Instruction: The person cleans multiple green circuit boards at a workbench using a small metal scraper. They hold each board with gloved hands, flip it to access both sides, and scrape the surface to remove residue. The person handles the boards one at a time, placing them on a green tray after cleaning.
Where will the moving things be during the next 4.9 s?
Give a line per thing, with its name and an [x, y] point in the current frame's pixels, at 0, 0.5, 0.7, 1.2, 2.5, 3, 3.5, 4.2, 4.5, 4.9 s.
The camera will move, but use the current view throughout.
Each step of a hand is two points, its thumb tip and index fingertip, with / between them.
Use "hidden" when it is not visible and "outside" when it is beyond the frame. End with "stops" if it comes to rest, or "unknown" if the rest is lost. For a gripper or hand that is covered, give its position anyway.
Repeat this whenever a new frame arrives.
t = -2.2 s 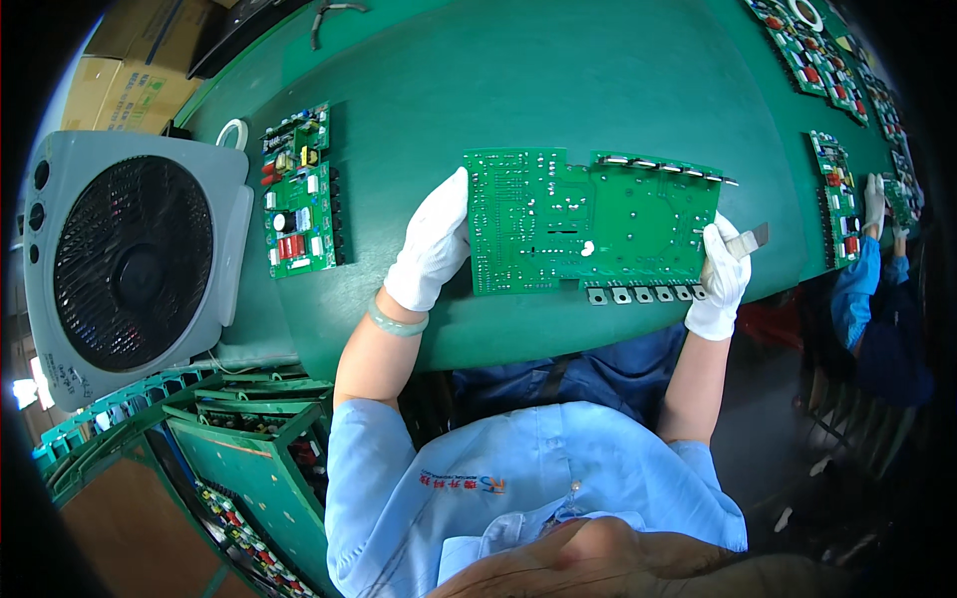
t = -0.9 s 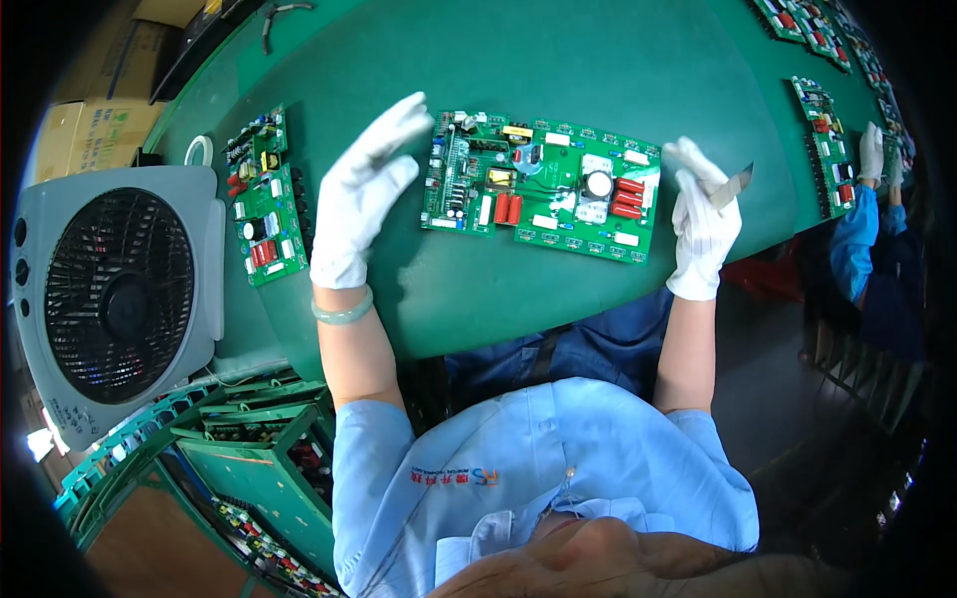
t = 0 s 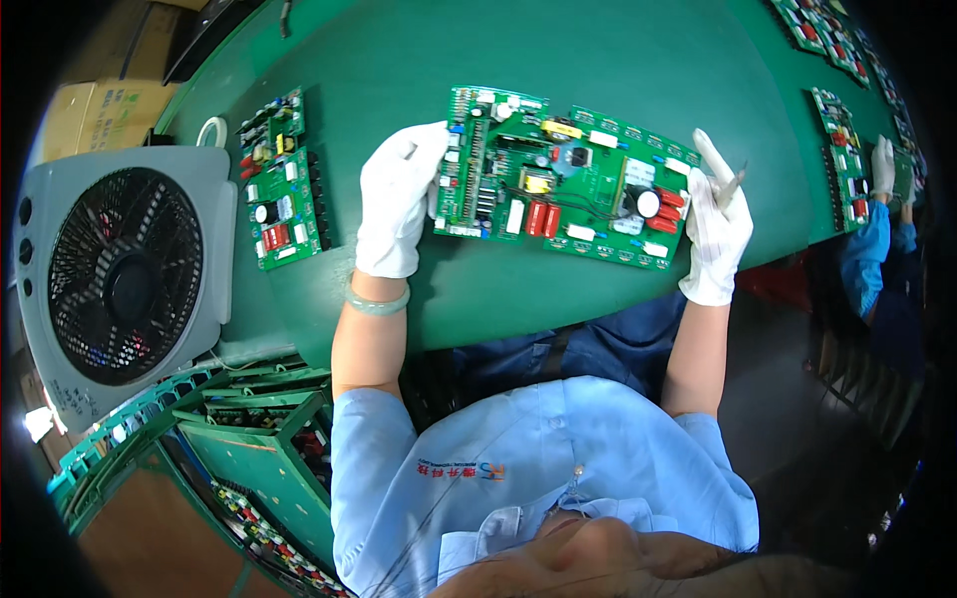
green circuit board: [565, 179] [563, 189] [566, 187] [567, 188] [569, 187] [564, 187] [552, 165] [493, 168] [514, 147] [513, 130]
small metal scraper: [731, 187] [735, 192] [736, 196] [743, 210] [740, 206] [735, 205] [686, 185] [618, 210] [605, 216] [664, 187]
left hand: [438, 134]/[451, 129] [448, 143]/[459, 139] [449, 148]/[460, 143] [445, 152]/[453, 142] [436, 153]/[441, 142] [428, 148]/[437, 136] [406, 124]/[419, 98] [390, 85]/[417, 88] [374, 107]/[358, 94] [566, 212]/[577, 163]
right hand: [694, 173]/[702, 140] [705, 174]/[707, 143] [704, 178]/[710, 145] [710, 185]/[716, 151] [702, 187]/[700, 154] [695, 189]/[695, 157] [664, 178]/[672, 140] [612, 213]/[610, 203] [607, 217]/[597, 203] [648, 185]/[635, 157]

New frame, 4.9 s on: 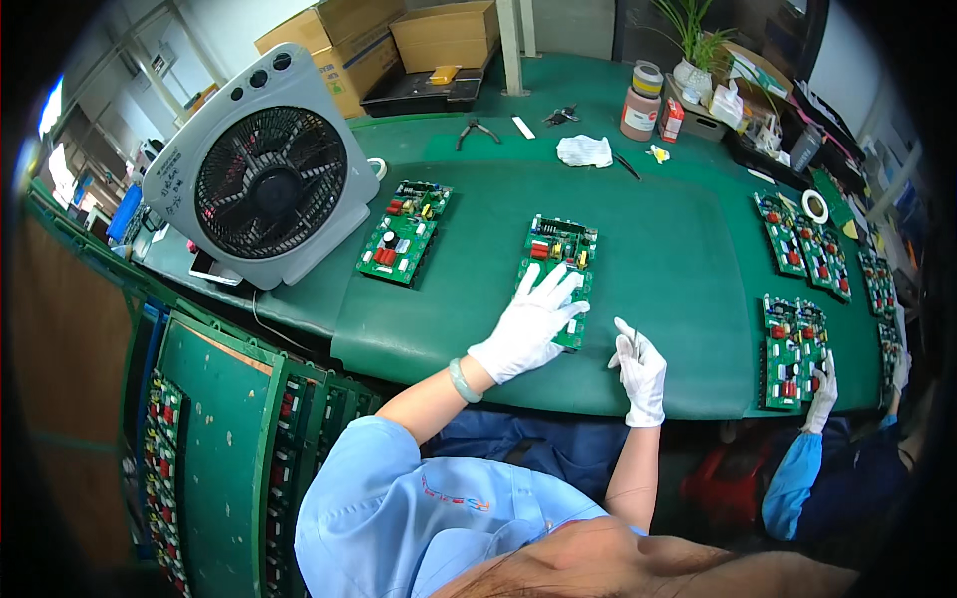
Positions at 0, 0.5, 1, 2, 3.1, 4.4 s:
green circuit board: [556, 277] [470, 242] [459, 252] [464, 263] [188, 549] [216, 580]
green circuit board: [405, 232] [405, 232] [405, 232] [387, 239] [168, 589] outside
left hand: [565, 339]/[583, 309] [472, 299]/[487, 268] [406, 234]/[389, 213] [440, 248]/[433, 248] [160, 538]/[167, 553] outside
right hand: [622, 337]/[621, 322] [621, 338]/[620, 326] [628, 342]/[626, 330] [622, 345]/[623, 329] [590, 309]/[583, 293] [492, 335]/[480, 318]

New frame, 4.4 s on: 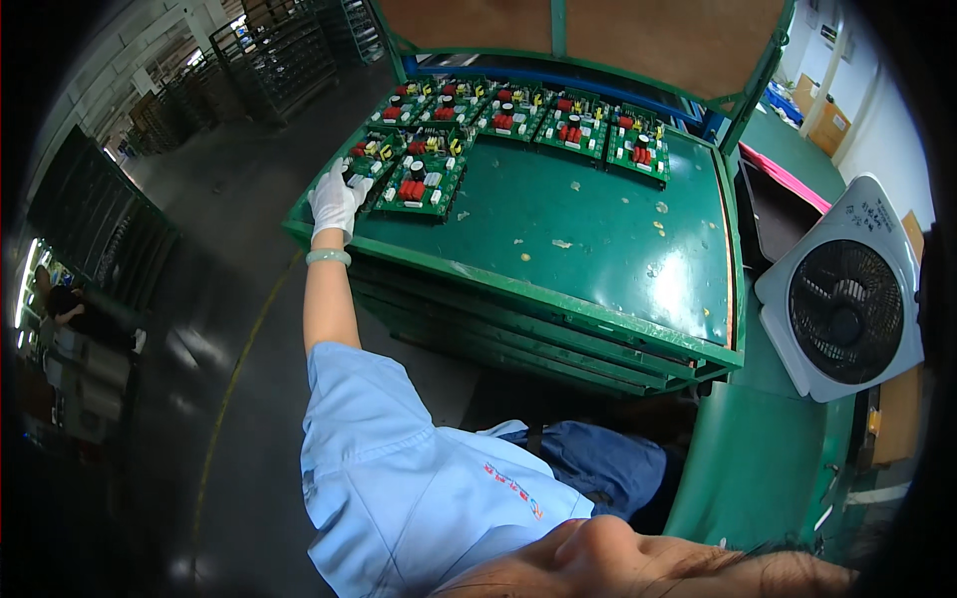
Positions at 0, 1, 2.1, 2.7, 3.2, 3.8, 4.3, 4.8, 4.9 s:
green circuit board: [422, 175] [422, 175] [710, 167] [683, 169] [692, 156] hidden hidden hidden hidden
left hand: [367, 182]/[342, 158] [369, 159]/[343, 147] [722, 153]/[710, 159] [701, 158]/[692, 158] [701, 164]/[691, 160] [794, 180]/[792, 164] [866, 236]/[862, 205] [760, 463]/[772, 467] [738, 472]/[746, 477]
right hand: [720, 548]/[730, 535] [710, 561]/[713, 554] [682, 565]/[690, 560] [686, 571]/[693, 564] [702, 556]/[705, 549] outside outside outside outside

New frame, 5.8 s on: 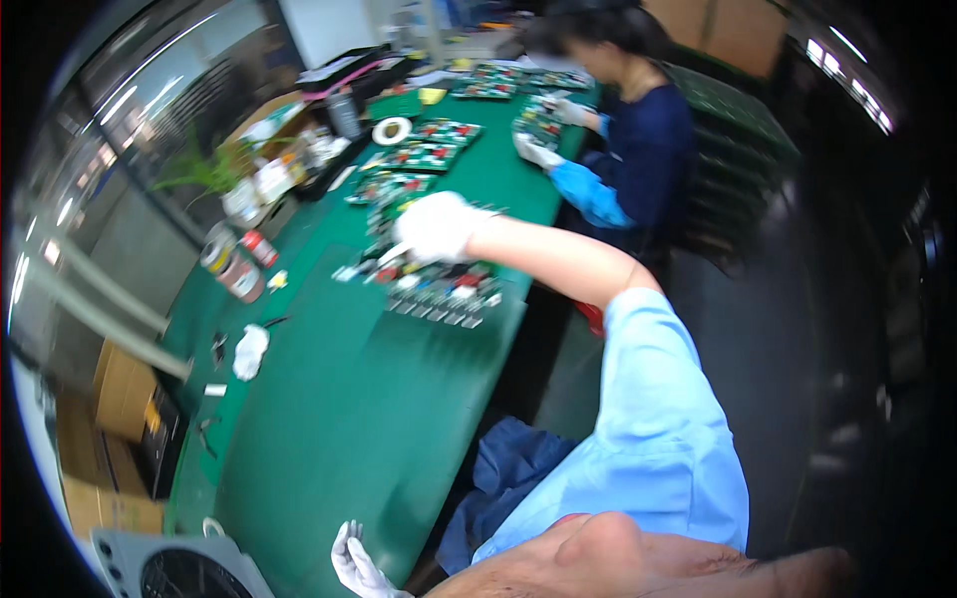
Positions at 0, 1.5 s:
green circuit board: [438, 290] [362, 494]
green circuit board: [419, 236] [394, 454]
left hand: [351, 535]/[340, 519] [360, 504]/[323, 490]
right hand: [419, 252]/[425, 248] [366, 445]/[372, 453]

